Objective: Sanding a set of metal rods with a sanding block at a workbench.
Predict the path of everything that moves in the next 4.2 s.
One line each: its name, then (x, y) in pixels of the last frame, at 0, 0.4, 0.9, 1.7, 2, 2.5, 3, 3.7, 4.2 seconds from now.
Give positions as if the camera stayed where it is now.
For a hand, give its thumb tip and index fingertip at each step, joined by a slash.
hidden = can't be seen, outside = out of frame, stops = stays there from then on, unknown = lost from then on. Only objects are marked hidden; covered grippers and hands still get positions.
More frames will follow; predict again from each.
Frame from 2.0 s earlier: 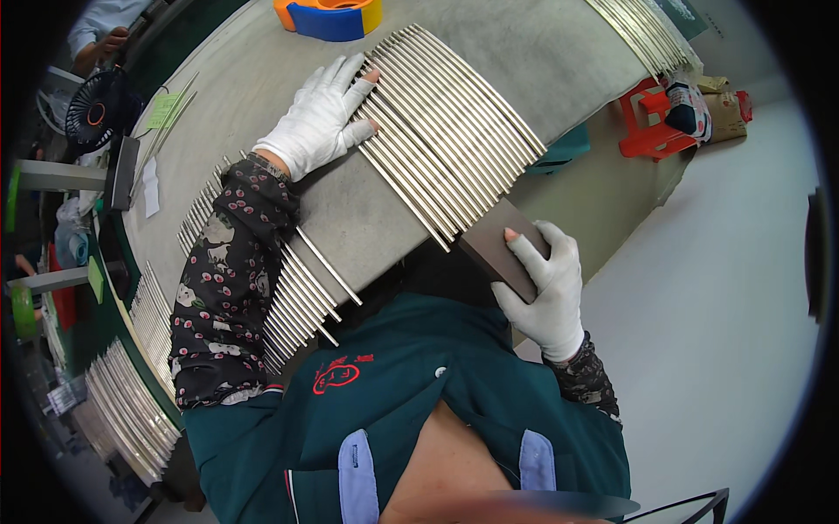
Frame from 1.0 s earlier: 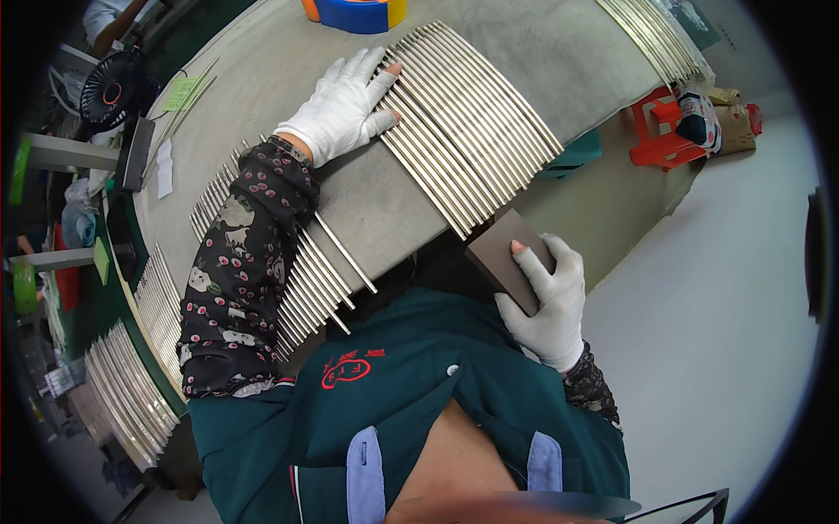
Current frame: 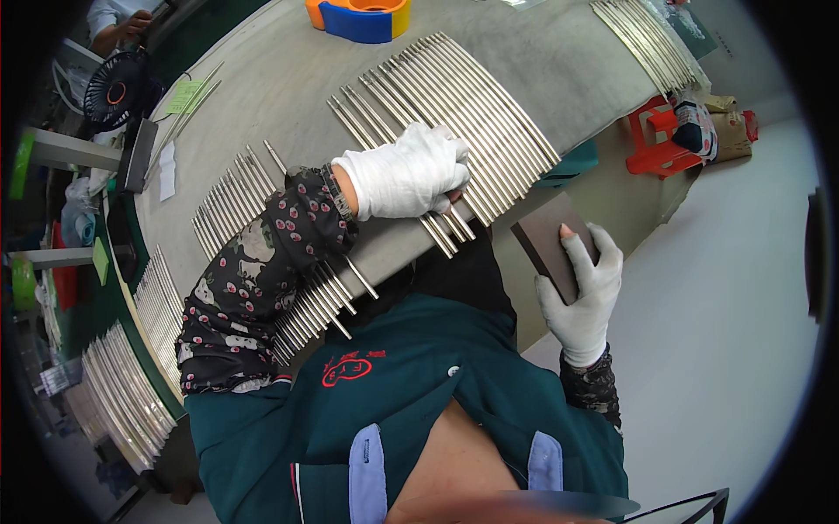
brown sanding block: (557, 244) (507, 225) (497, 237) (599, 209) (594, 211) (593, 224) (595, 201) (546, 267) (503, 268)
set of shiny metal rods: (459, 128) (457, 123) (457, 123) (461, 133) (469, 130) (482, 121) (471, 118) (477, 120) (484, 120)
set of shiny metal rods: (265, 249) (265, 249) (265, 249) (265, 249) (265, 249) (265, 249) (268, 262) (368, 209) (388, 192)
left hand: (438, 208)/(443, 191) (473, 186)/(465, 175) (467, 191)/(465, 179) (430, 202)/(455, 134) (458, 179)/(472, 122) (498, 147)/(512, 92) (268, 299)/(268, 229) (367, 113)/(365, 63) (373, 113)/(375, 67)
right hand: (544, 279)/(566, 230) (513, 266)/(510, 214) (505, 270)/(489, 229) (587, 237)/(609, 196) (584, 238)/(604, 198) (585, 249)/(607, 209) (587, 228)/(608, 187) (541, 297)/(555, 247) (493, 305)/(507, 257)

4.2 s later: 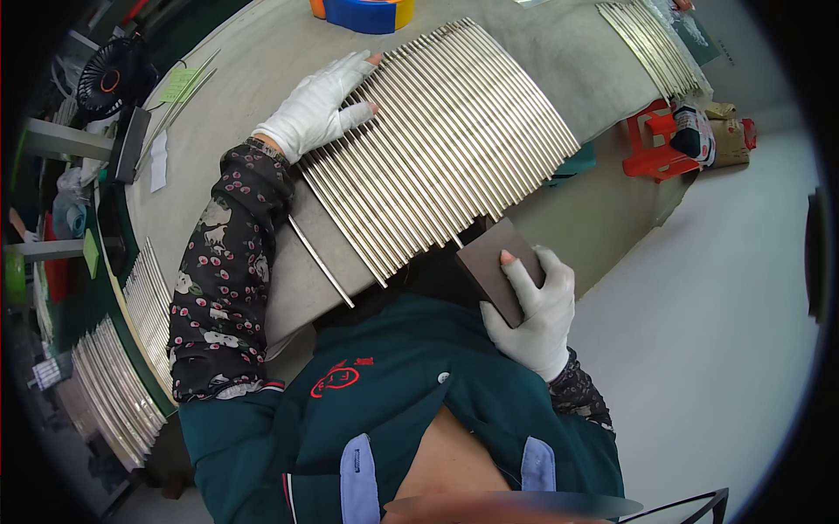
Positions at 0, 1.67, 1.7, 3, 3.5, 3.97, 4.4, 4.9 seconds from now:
brown sanding block: (501, 267) (490, 290) (484, 294) (521, 267) (517, 199) (509, 137) (385, 67) (325, 113)
set of shiny metal rods: (384, 186) (385, 184) (385, 184) (365, 181) (363, 186) (357, 182) (350, 179) (364, 185)
left hand: (372, 104)/(375, 57) (365, 185)/(377, 102) (370, 173)/(379, 89) (415, 315)/(438, 244) (415, 320)/(433, 252) (423, 267)/(439, 193) (429, 239)/(433, 168) (426, 250)/(425, 189)
right hand: (490, 305)/(506, 257) (492, 324)/(495, 276) (485, 331)/(486, 282) (514, 312)/(532, 256) unknown

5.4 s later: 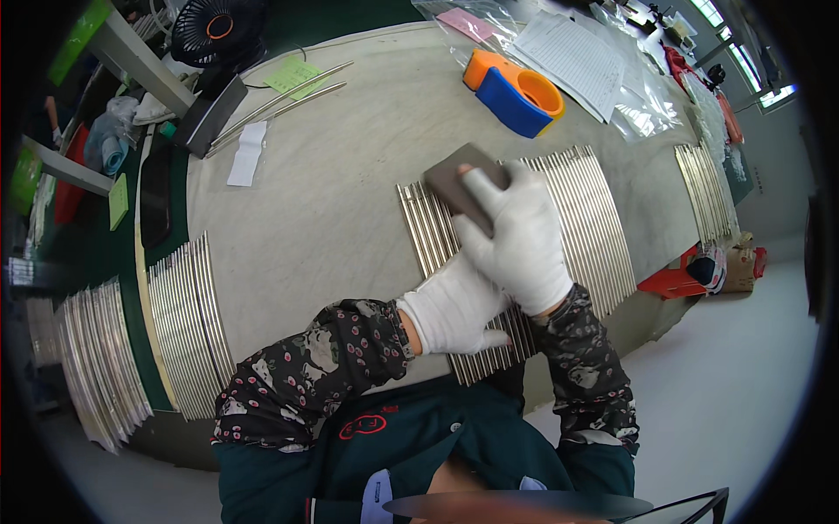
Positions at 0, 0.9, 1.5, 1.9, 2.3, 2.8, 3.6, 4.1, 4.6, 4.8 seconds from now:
brown sanding block: (467, 185) (577, 167) (627, 181) (618, 160) (560, 172) (567, 167) (573, 161) (593, 158) (610, 170) (641, 180)
left hand: (499, 345)/(519, 285) (511, 339)/(534, 280) (550, 321)/(581, 265) (605, 283)/(615, 249) (607, 282)/(607, 250) (617, 286)/(615, 254) (617, 274)/(619, 239) (608, 279)/(612, 242) (605, 277)/(612, 239) (611, 276)/(625, 238)
right hand: (468, 214)/(473, 169) (551, 190)/(567, 157) (624, 195)/(637, 173) (603, 183)/(613, 151) (579, 194)/(580, 154) (597, 178)/(600, 147) (583, 184)/(582, 149) (602, 179)/(605, 150) (614, 190)/(619, 163) (638, 196)/(649, 173)

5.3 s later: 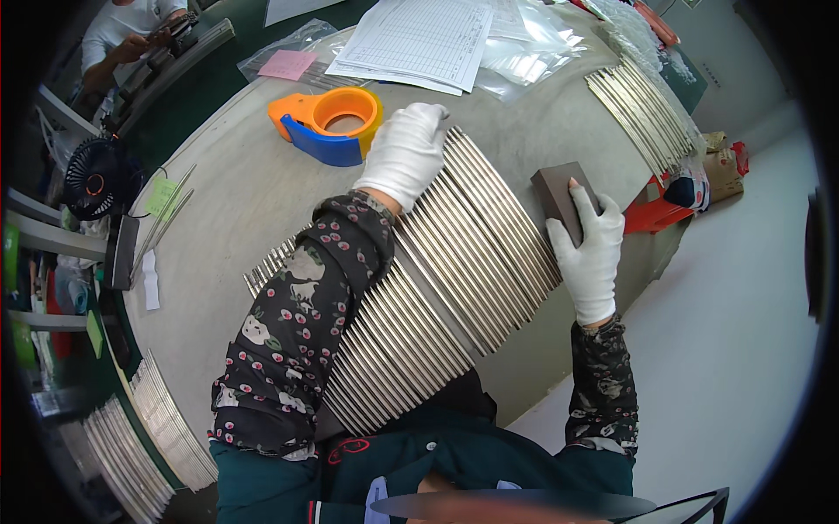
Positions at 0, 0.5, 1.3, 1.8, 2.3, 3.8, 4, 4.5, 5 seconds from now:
brown sanding block: (565, 199) (560, 212) (559, 212) (557, 197) (554, 181) (565, 213) (563, 193) (535, 174) (479, 168)
left hand: (445, 134)/(447, 116) (446, 134)/(440, 128) (439, 120)/(438, 117) (453, 130)/(439, 126) (450, 132)/(445, 130) (455, 130)/(449, 139) (457, 130)/(450, 141) (460, 124)/(444, 143) (456, 127)/(447, 136)
right hand: (554, 225)/(577, 184) (543, 237)/(567, 197) (544, 236)/(566, 198) unknown

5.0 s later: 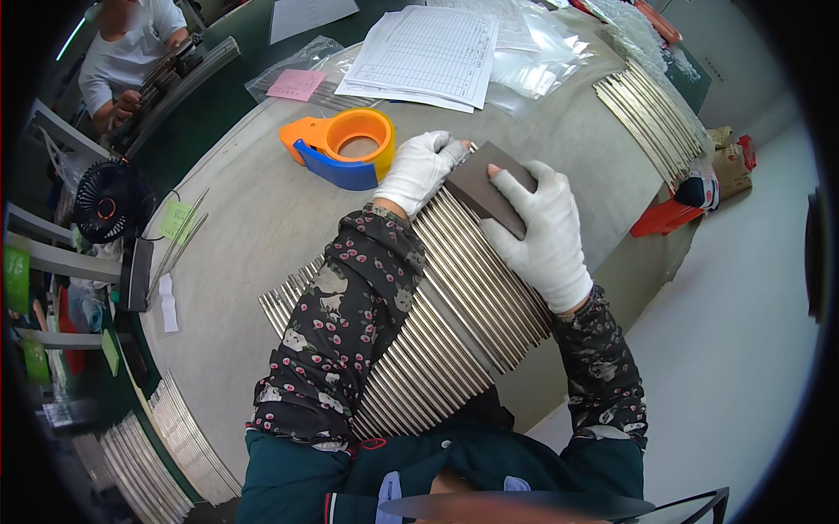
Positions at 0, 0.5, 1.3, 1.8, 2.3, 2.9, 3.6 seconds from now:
brown sanding block: (492, 187) (483, 182) (530, 157) (561, 207) (566, 203) (571, 197) (571, 195)
right hand: (498, 214)/(511, 163) (495, 207)/(497, 161) (512, 201)/(515, 158) (555, 233)/(569, 193) (556, 231)/(574, 190) (561, 222)/(578, 183) (560, 224)/(578, 184)

